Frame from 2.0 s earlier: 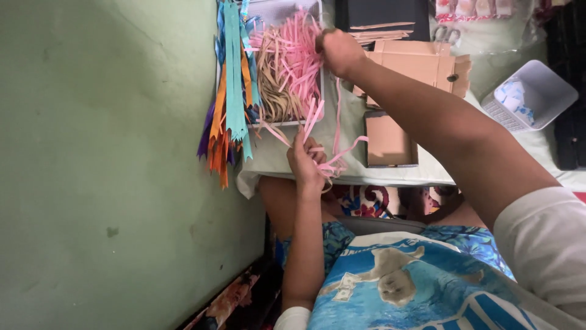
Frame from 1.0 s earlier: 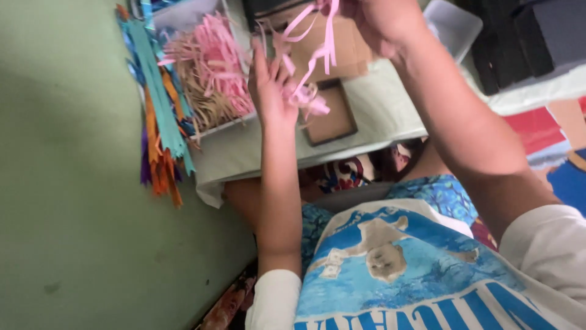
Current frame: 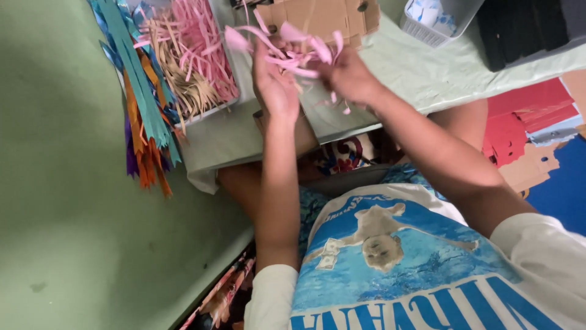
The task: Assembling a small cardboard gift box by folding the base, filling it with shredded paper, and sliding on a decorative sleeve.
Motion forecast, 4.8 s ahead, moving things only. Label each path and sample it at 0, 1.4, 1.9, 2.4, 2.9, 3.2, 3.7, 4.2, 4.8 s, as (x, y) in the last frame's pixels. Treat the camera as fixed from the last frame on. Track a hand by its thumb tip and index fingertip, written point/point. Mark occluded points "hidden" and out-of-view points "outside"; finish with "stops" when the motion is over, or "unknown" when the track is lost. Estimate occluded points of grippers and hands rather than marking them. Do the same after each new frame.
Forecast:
small open cardboard box tray: (300, 133) (326, 87) (337, 97) (336, 84) (332, 93) (327, 95) (327, 103) stops
bunch of pink shredded paper: (295, 55) (317, 78) (337, 91) (325, 79) (333, 96) (315, 107) (332, 103) (322, 107) (313, 104)
left hand: (266, 46)/(277, 39) (312, 103)/(313, 89) (330, 98)/(324, 92) (304, 89)/(298, 66) (327, 106)/(322, 96) (316, 112)/(305, 93) (323, 113)/(320, 108) (293, 122)/(293, 105) (270, 111)/(257, 106)
right hand: (313, 62)/(310, 65) (322, 118)/(312, 96) (350, 100)/(337, 91) (322, 119)/(321, 103) (330, 106)/(336, 78) (323, 110)/(320, 101) (342, 103)/(346, 74) (341, 122)/(339, 104) (323, 115)/(326, 107)

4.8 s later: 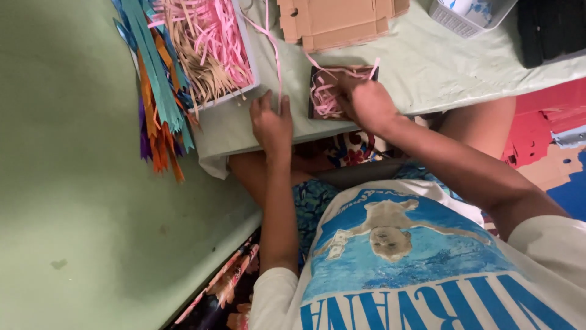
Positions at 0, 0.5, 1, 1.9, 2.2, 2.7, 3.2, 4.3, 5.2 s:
bunch of pink shredded paper: (330, 95) (331, 98) (339, 98) (337, 91) (337, 93) (340, 100) (348, 79) (342, 92) (345, 95)
long pink paper strip: (277, 57) (277, 61) (329, 32) (328, 75) (327, 70) hidden hidden hidden hidden
left hand: (285, 101)/(273, 95) (289, 101)/(286, 102) (310, 63)/(310, 61) (330, 90)/(324, 70) (337, 88)/(331, 86) (338, 107)/(329, 97) (338, 87)/(324, 59) (328, 86)/(318, 67) (343, 102)/(349, 82)
right hand: (340, 108)/(343, 99) (338, 105)/(326, 77) (342, 72)/(340, 77) (340, 91)/(343, 88) (339, 92)/(340, 91) (342, 97)/(338, 95) (324, 136)/(328, 106) (346, 130)/(345, 110) (425, 77)/(421, 62)

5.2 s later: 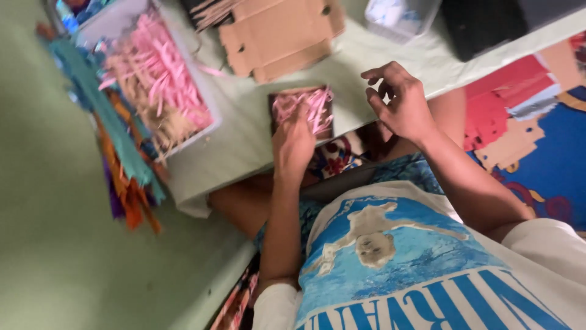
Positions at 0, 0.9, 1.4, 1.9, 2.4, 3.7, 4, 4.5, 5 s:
small open cardboard box tray: (302, 113) (306, 115) (308, 116) (306, 126) (304, 122) (308, 126) (307, 117) (305, 112) (299, 108)
small blue and white sachet: hidden hidden hidden hidden (323, 120) (320, 108) stops
left hand: (305, 122)/(306, 103) (288, 130)/(273, 123) (299, 135)/(289, 94) (299, 152)/(268, 102) (324, 146)/(288, 102) (316, 172)/(271, 108) (312, 156)/(269, 103) (313, 144)/(271, 101) (286, 123)/(255, 103)
right hand: (372, 89)/(365, 78) (399, 22)/(393, 4) (402, 9)/(400, 8) unknown

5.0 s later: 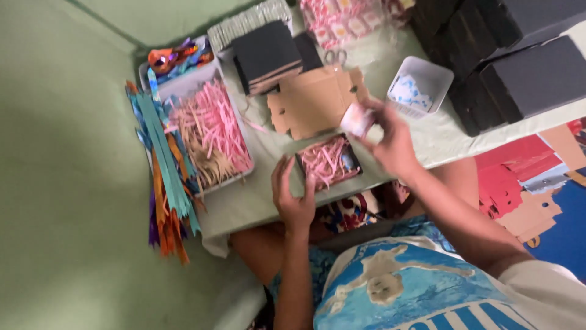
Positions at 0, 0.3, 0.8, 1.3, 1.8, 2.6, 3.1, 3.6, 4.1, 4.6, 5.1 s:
small open cardboard box tray: (329, 162) (329, 162) (329, 162) (329, 162) (329, 162) (329, 162) (329, 162) (329, 162) (343, 162) (351, 158) (361, 156)
pink and white wrapped packet: (357, 119) (338, 175) (345, 152) (339, 154) (333, 156) stops
black cardboard box sleeve: (266, 50) (266, 50) (266, 50) (266, 50) (266, 50) (275, 44) (317, 153) (271, 209) (280, 201) (288, 187) (297, 180)
left hand: (317, 174)/(293, 156) (334, 177)/(319, 160) (324, 187)/(314, 176) (307, 180)/(301, 172) (287, 170)/(281, 156) (270, 175)/(252, 168) (309, 163)/(276, 155) (255, 219)/(238, 211) (286, 214)/(238, 213) (310, 210)/(266, 180) (299, 210)/(306, 158)
right hand: (343, 138)/(353, 103) (344, 190)/(344, 157) (346, 140)/(342, 136) (324, 160)/(320, 156) (298, 94)/(307, 79) (294, 54)/(306, 42) (338, 172)/(341, 127) (357, 195)/(339, 131) (363, 196)/(356, 133) (370, 182)/(364, 130) (366, 197)/(370, 139)

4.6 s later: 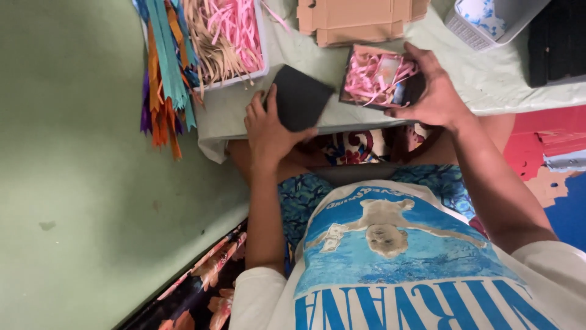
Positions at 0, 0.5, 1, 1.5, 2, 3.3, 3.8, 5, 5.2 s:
small open cardboard box tray: (381, 78) (399, 69) (399, 69) (399, 69) (399, 69) (393, 69) (373, 101) (368, 87) (377, 83)
black cardboard box sleeve: (299, 98) (310, 93) (312, 88) (340, 123) (344, 118) (308, 95) (311, 95) (319, 94) (324, 99)
left hand: (317, 129)/(275, 85) (305, 129)/(327, 68) (317, 128)/(319, 53) (372, 189)/(338, 78) (362, 173)/(327, 83) (320, 133)/(321, 66) (319, 133)/(327, 66) (338, 128)/(327, 59) (325, 115)/(288, 60)
right hand: (393, 112)/(408, 44) (386, 125)/(417, 50) (343, 151)/(351, 88) (359, 205)/(332, 94) (341, 195)/(353, 72) (385, 112)/(390, 36) (385, 135)/(366, 61) (377, 114)/(350, 45) (389, 114)/(399, 29)

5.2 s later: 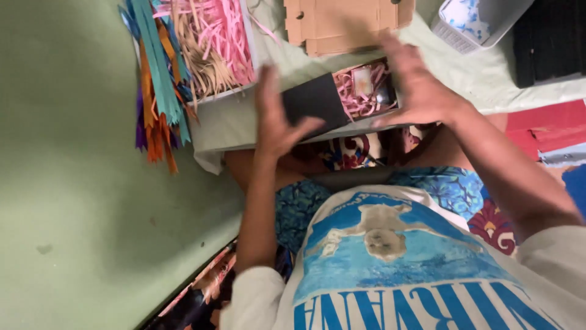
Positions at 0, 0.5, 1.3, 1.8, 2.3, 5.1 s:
small open cardboard box tray: (364, 90) (363, 84) (370, 84) (362, 88) (361, 93) (352, 101)
black cardboard box sleeve: (314, 107) (311, 100) (318, 91) (308, 96) (305, 93) (304, 93)
left hand: (316, 123)/(276, 70) (281, 104)/(265, 84) (355, 124)/(334, 63) (367, 107)/(362, 62) (349, 108)/(337, 58) (307, 104)/(273, 73)
right hand: (379, 119)/(383, 36) (383, 81)/(389, 44) (352, 98)/(348, 93) (365, 99)/(364, 79) (369, 106)/(363, 71) outside

